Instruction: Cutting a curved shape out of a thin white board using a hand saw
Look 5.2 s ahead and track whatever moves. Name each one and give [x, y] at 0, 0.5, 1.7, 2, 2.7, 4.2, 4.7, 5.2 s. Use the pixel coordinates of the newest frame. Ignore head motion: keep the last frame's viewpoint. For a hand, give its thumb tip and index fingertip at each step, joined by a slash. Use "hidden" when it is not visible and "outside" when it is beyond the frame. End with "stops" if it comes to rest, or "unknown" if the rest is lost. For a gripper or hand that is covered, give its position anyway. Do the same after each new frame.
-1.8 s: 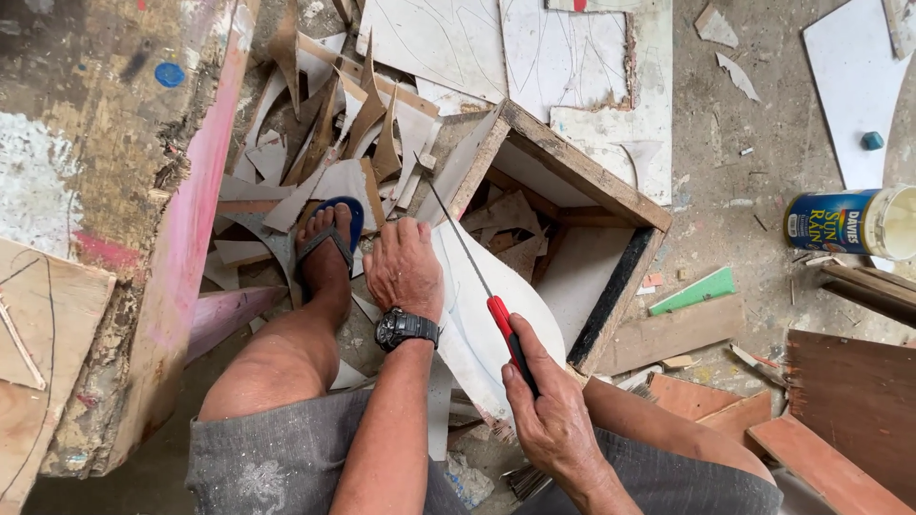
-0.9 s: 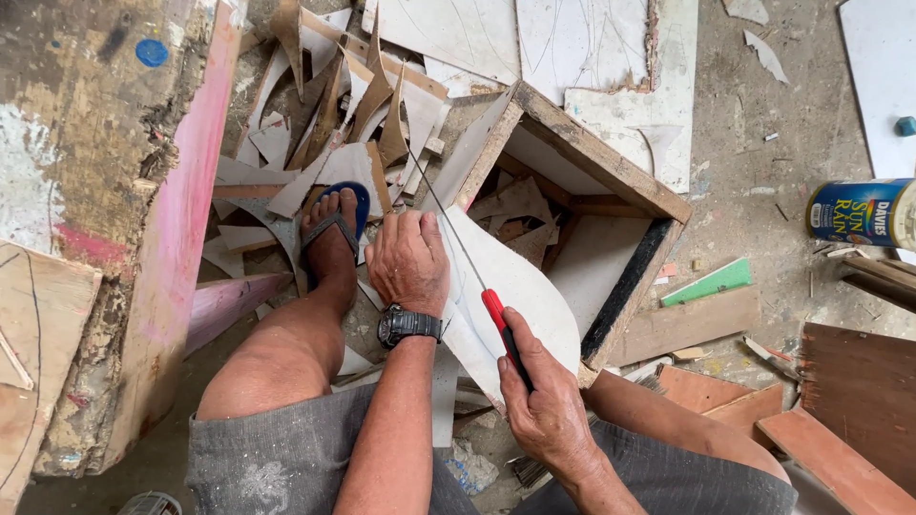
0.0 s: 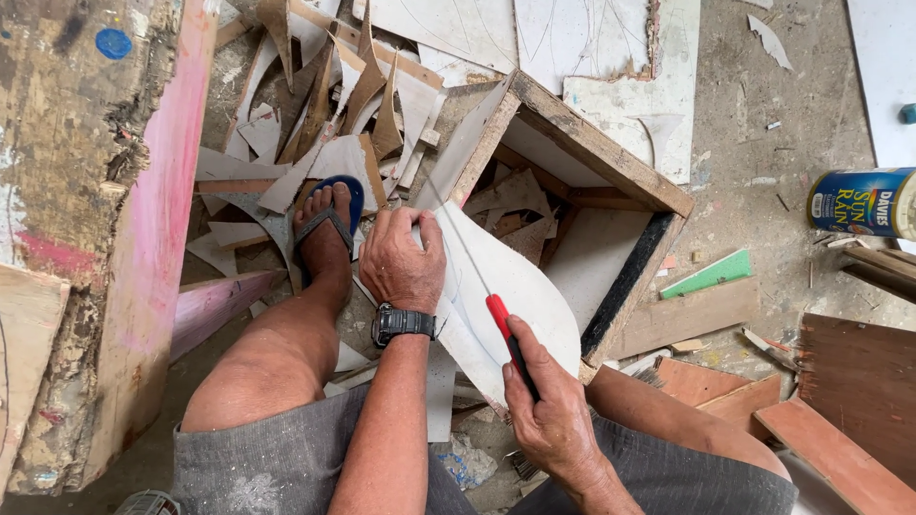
hand saw with red and black handle: [491, 296] [486, 304] [454, 254] [449, 250] [432, 225] [517, 300] [471, 241] [453, 286]
curved thin white board: [505, 305] [508, 303] [497, 292] [495, 287] [487, 286] [543, 370] [509, 343] [496, 364]
left hand: [424, 218]/[422, 220] [423, 215]/[420, 223] [421, 208]/[416, 225] [414, 198]/[407, 222] [418, 199]/[409, 223] [490, 276]/[480, 290] [460, 234]/[438, 241] [411, 282]/[360, 273]
right hand: [509, 370]/[512, 316] [505, 377]/[506, 325] [471, 325]/[464, 266] [470, 316]/[466, 260] [452, 285]/[445, 229] [534, 358]/[531, 310] [475, 285]/[482, 243] [477, 340]/[475, 295]

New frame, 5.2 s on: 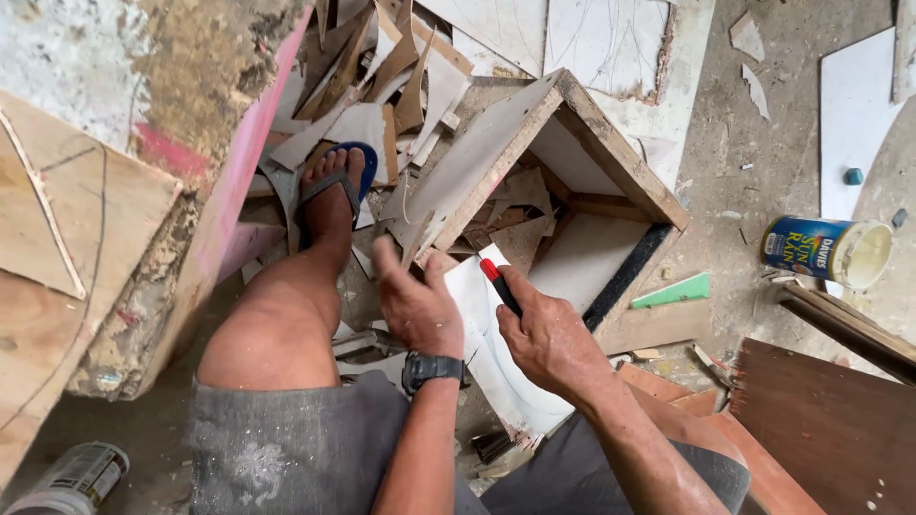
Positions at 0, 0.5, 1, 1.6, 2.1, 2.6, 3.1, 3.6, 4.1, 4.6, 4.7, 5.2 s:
hand saw with red and black handle: [485, 262] [485, 267] [490, 263] [480, 287] [533, 334] [544, 337] [540, 342] [549, 360] [566, 358] [557, 365] [558, 365] [565, 365]
curved thin white board: [508, 340] [534, 317] [539, 315] [540, 325] [538, 341] [540, 325] stops
left hand: [437, 254]/[388, 238] [485, 301]/[477, 304] [470, 311]/[465, 326] [477, 309]/[460, 316] [477, 305]/[468, 310] [475, 291]/[465, 305] [476, 291]/[468, 309] [476, 292]/[468, 306] [476, 294]/[466, 313] stops
right hand: [505, 314]/[502, 273] [501, 317]/[497, 276] [505, 324]/[501, 271] [509, 333]/[498, 302] [565, 382]/[562, 328] [580, 401]/[570, 341] [577, 404]/[565, 346] [588, 425]/[576, 368] [608, 425]/[598, 369] [602, 433]/[589, 379] [604, 430]/[590, 376] [610, 426]/[593, 371]

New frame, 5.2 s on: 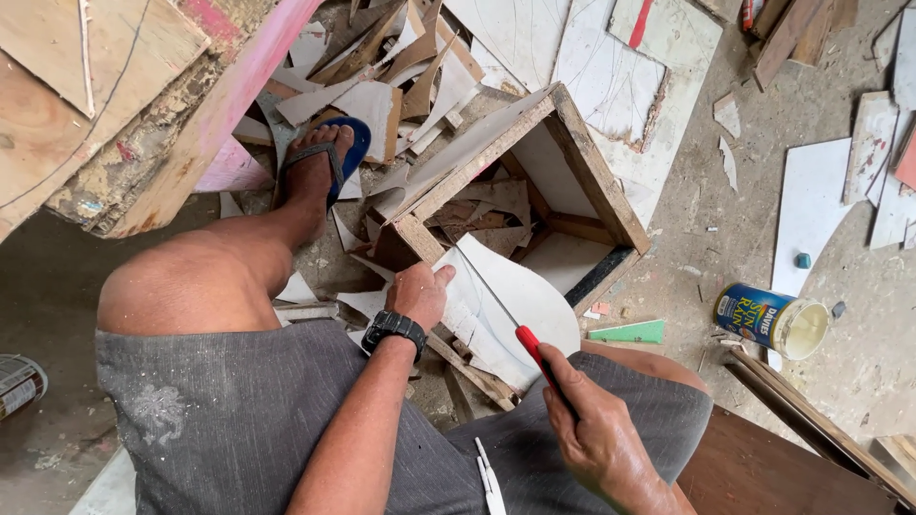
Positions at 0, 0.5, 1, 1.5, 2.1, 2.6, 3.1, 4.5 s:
hand saw with red and black handle: [520, 328] [487, 294] [524, 341] [523, 347] [524, 341] [529, 352] [540, 367] [511, 331]
right hand: [551, 389]/[544, 336] [511, 356]/[498, 301] [554, 410]/[545, 356] [548, 412]/[542, 357] [549, 405]/[532, 348] [553, 418]/[541, 361] [565, 435]/[555, 377] [537, 397]/[521, 338]

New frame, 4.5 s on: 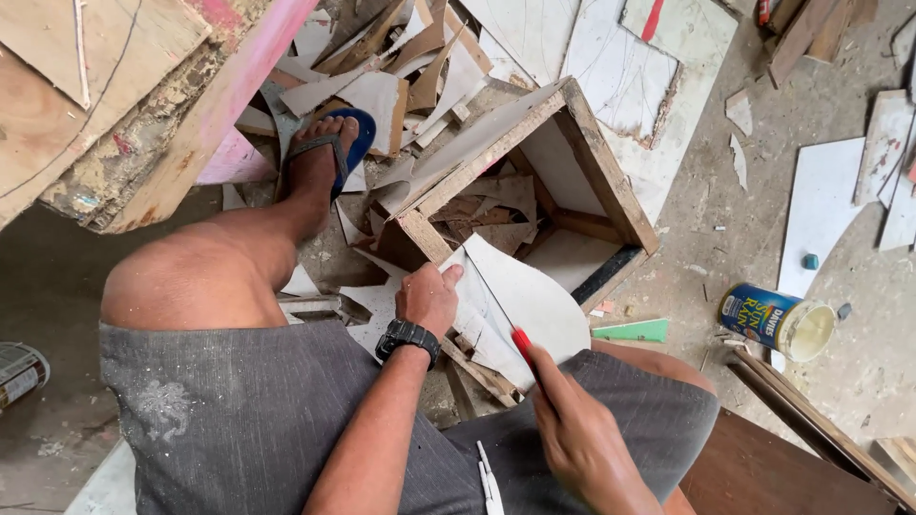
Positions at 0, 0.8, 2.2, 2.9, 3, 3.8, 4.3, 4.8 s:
hand saw with red and black handle: [517, 330] [546, 370] [499, 315] [532, 349] [505, 310] [501, 313] [517, 333] [549, 369]
right hand: [542, 398]/[526, 338] [573, 441]/[561, 383] [518, 374]/[513, 323] [554, 410]/[544, 356] [530, 373]/[512, 321] [523, 374]/[511, 321] [542, 402]/[524, 344] [575, 442]/[559, 380]

